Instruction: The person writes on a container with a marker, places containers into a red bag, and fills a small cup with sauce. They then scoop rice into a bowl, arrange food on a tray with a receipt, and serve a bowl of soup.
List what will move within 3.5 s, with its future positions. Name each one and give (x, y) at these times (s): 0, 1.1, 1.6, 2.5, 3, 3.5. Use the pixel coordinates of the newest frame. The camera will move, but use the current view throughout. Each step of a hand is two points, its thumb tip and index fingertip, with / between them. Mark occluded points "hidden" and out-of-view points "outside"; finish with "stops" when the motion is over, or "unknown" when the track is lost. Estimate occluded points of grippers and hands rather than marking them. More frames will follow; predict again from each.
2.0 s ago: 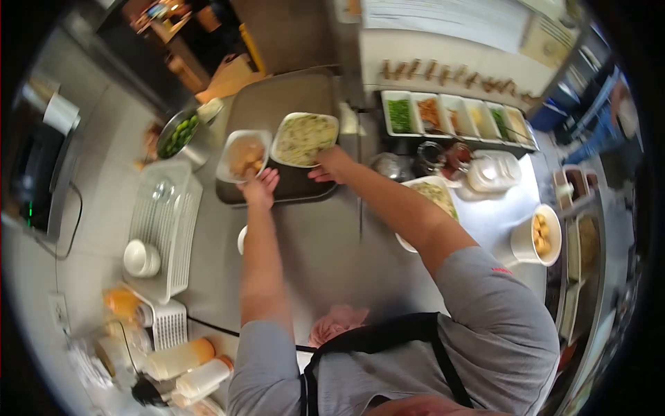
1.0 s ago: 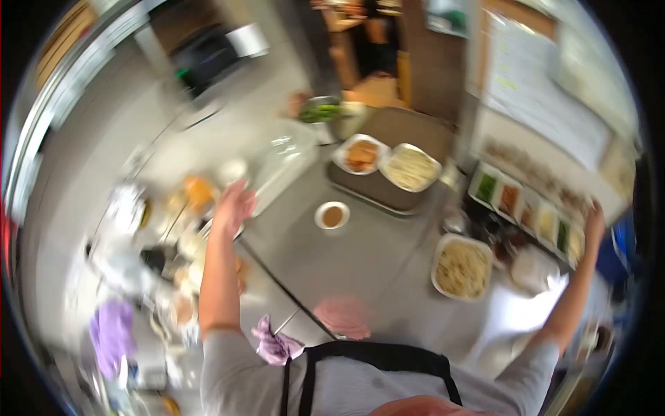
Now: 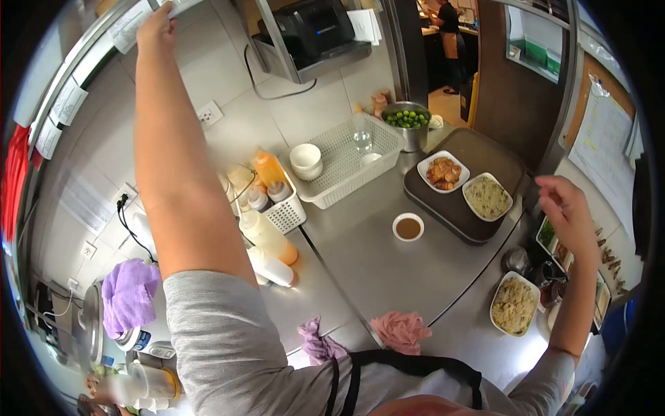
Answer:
white paper order receipt: (179, 5) (387, 275) (394, 276) outside hidden hidden
left hand: (163, 5)/(166, 13) (388, 294)/(385, 275) (383, 291)/(385, 277) outside unknown
right hand: (547, 201)/(542, 183) (400, 288)/(395, 284) (431, 276)/(429, 274) (441, 276)/(441, 272) (437, 277)/(436, 273) (217, 365)/(208, 358)

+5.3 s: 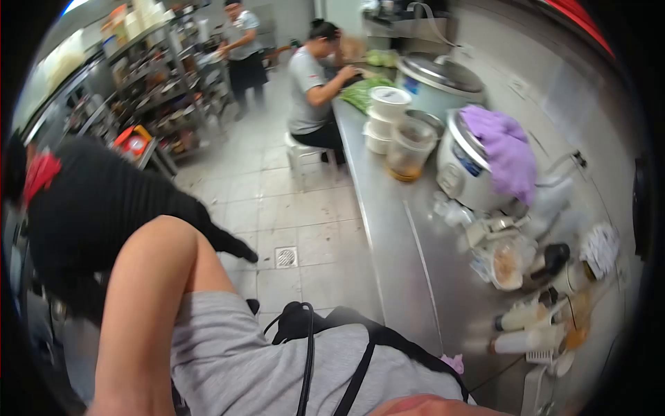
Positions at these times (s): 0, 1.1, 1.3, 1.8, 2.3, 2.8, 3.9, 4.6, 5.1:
bowl of noodle soup on a saucer: hidden hidden hidden hidden (376, 281) (376, 281) (376, 281) (394, 174) (412, 177)

